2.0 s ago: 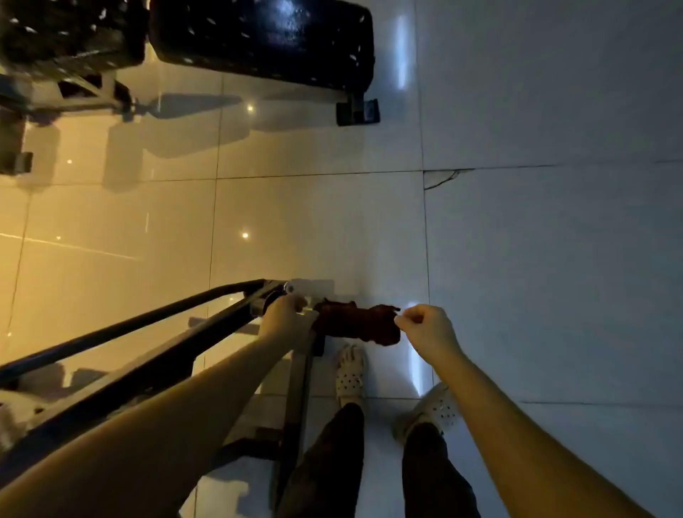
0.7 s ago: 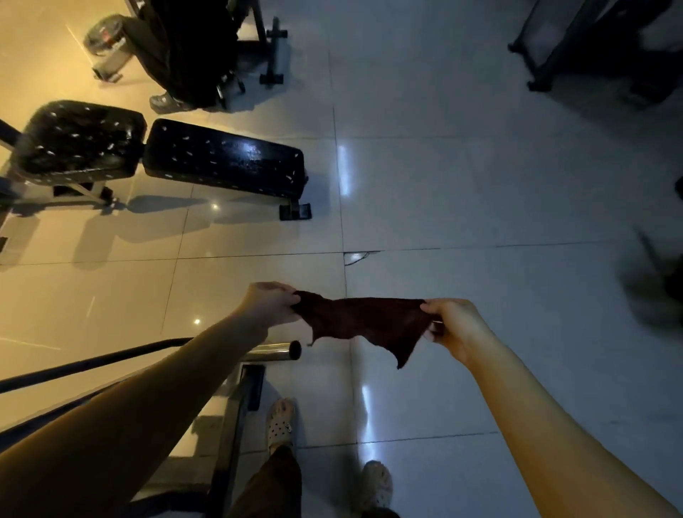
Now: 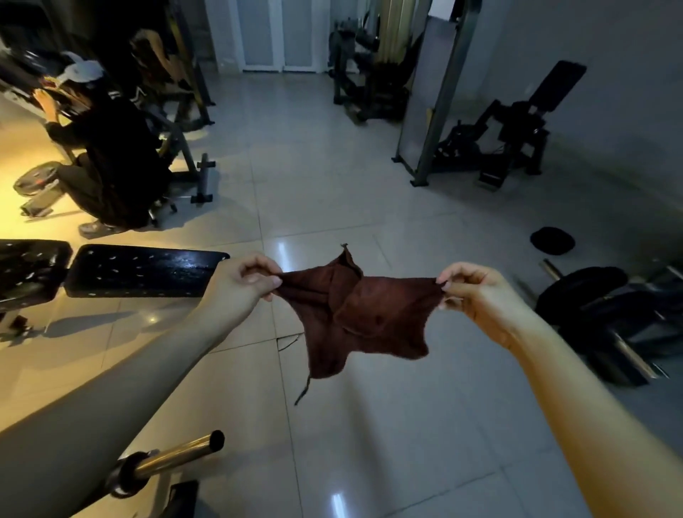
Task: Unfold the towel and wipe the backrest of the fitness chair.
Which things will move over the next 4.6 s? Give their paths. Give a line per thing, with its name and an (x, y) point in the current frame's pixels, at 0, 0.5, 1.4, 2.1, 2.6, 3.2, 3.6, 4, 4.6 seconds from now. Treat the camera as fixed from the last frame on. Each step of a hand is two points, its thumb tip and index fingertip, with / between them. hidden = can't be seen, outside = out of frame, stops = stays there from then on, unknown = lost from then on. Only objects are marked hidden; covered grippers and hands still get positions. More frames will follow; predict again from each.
dark red towel: (357, 310) (391, 278) (352, 329) (272, 330) (189, 392) (97, 440) (35, 402) outside (42, 313)
left hand: (277, 283)/(279, 277) (283, 265)/(292, 265) (252, 283)/(263, 281) (186, 304)/(181, 287) (113, 414)/(115, 415) (83, 409)/(82, 397) (12, 408)/(14, 369) outside outside/(9, 340)
right hand: (443, 290)/(439, 285) (476, 261)/(469, 259) (452, 288)/(445, 286) (350, 288)/(348, 273) (263, 327)/(256, 331) (91, 395)/(83, 404) (47, 363)/(34, 370) (35, 296)/(14, 303) (21, 299)/(30, 303)

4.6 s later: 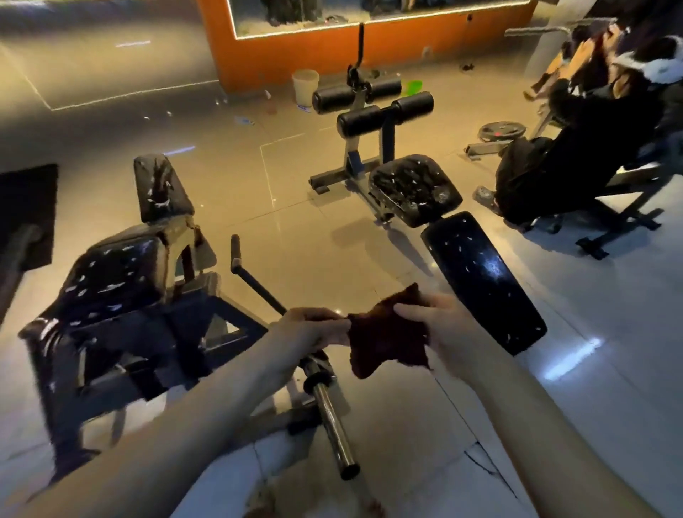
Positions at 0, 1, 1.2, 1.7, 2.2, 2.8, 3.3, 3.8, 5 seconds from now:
dark red towel: (386, 333) (366, 309) (363, 317) (339, 328) (287, 336) (196, 294) (205, 261) (197, 262) (169, 303)
left hand: (355, 322)/(352, 331) (346, 295)/(341, 293) (337, 281)/(339, 282) (325, 305)/(319, 303) (274, 337)/(273, 319) (166, 306)/(180, 291) (205, 270)/(206, 266) (206, 267)/(199, 271) (143, 290)/(139, 287)
right hand: (391, 308)/(392, 305) (381, 297)/(376, 288) (376, 301)/(370, 294) (341, 304)/(332, 296) (307, 319)/(296, 319) (223, 254)/(214, 273) (207, 248)/(199, 236) (190, 252)/(191, 254) (161, 279)/(163, 277)

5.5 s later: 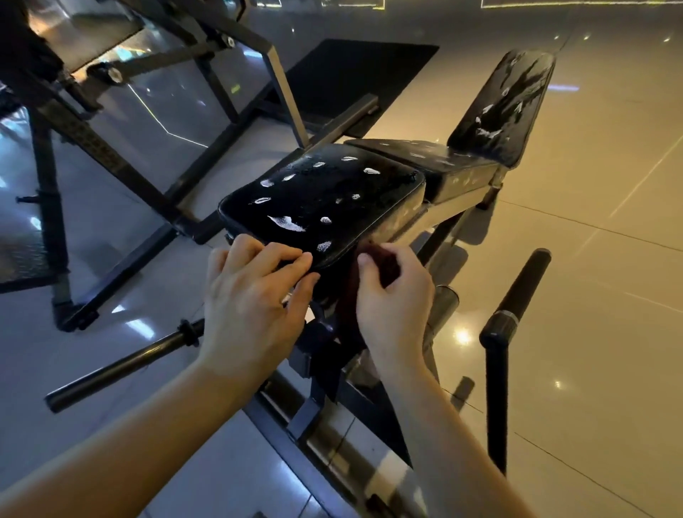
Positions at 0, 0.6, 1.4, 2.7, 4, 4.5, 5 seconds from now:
dark red towel: (357, 286) (394, 252) (419, 222) (371, 277) (419, 218) (359, 271) (416, 224)
right hand: (364, 249)/(366, 244) (396, 222)/(398, 214) (427, 196)/(428, 192) (371, 253)/(370, 246) (429, 190)/(433, 187) (371, 238)/(375, 237) (430, 198)/(436, 198)

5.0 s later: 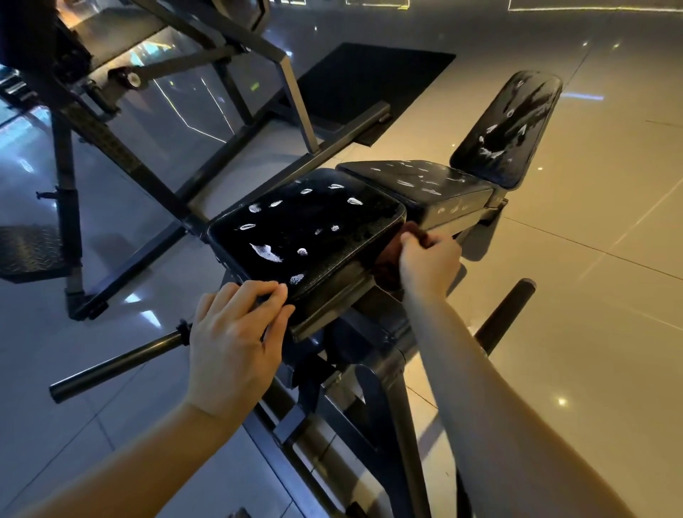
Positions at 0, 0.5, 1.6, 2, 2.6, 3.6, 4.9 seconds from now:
dark red towel: (395, 254) (323, 350) (274, 341) (236, 323) (216, 279) (223, 282) (247, 300)
left hand: (286, 306)/(281, 288) (280, 307)/(279, 288) (199, 251)/(208, 228) (201, 250)/(218, 234) (191, 238)/(219, 231) (206, 226)/(223, 225) (210, 229)/(226, 228)
right hand: (409, 230)/(416, 230) (327, 314)/(331, 307) (296, 321)/(310, 319) (251, 302)/(267, 303) (217, 269)/(229, 268) (230, 275)/(240, 278) (251, 295)/(264, 302)

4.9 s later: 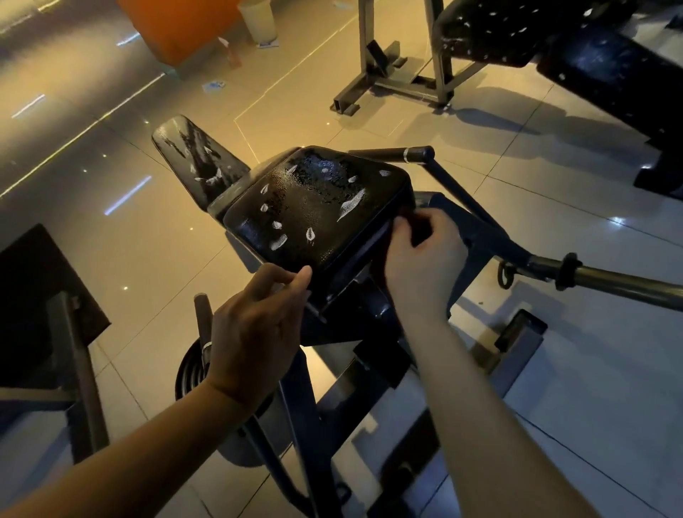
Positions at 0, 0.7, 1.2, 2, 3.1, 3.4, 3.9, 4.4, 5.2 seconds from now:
dark red towel: (397, 241) (349, 287) (353, 284) (358, 316) (375, 259) (386, 238) (356, 266) (399, 226) (344, 285)
right hand: (398, 221)/(404, 214) (356, 268)/(366, 262) (362, 257)/(370, 254) (372, 290)/(381, 287) (393, 224)/(404, 223) (399, 212)/(408, 209) (356, 240)/(366, 232) (387, 221)/(397, 211) (340, 273)/(346, 267)

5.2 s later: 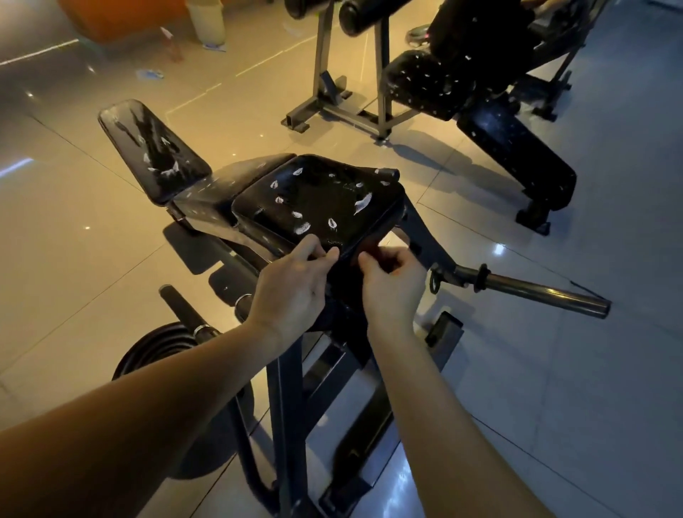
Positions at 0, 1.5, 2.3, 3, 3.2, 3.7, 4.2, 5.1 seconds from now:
dark red towel: (365, 262) (377, 258) (337, 279) (298, 275) (275, 263) (293, 273) (267, 256) (283, 260)
left hand: (326, 267)/(335, 251) (322, 265)/(336, 253) (306, 265)/(327, 254) (230, 214)/(248, 200) (236, 215)/(250, 204) (238, 215)/(249, 209) stops
right hand: (362, 253)/(368, 248) (381, 252)/(392, 244) (346, 274)/(352, 263) (310, 271)/(316, 269) (285, 259)/(293, 253) (298, 258)/(311, 259) (271, 245)/(273, 244) (290, 250)/(296, 247)

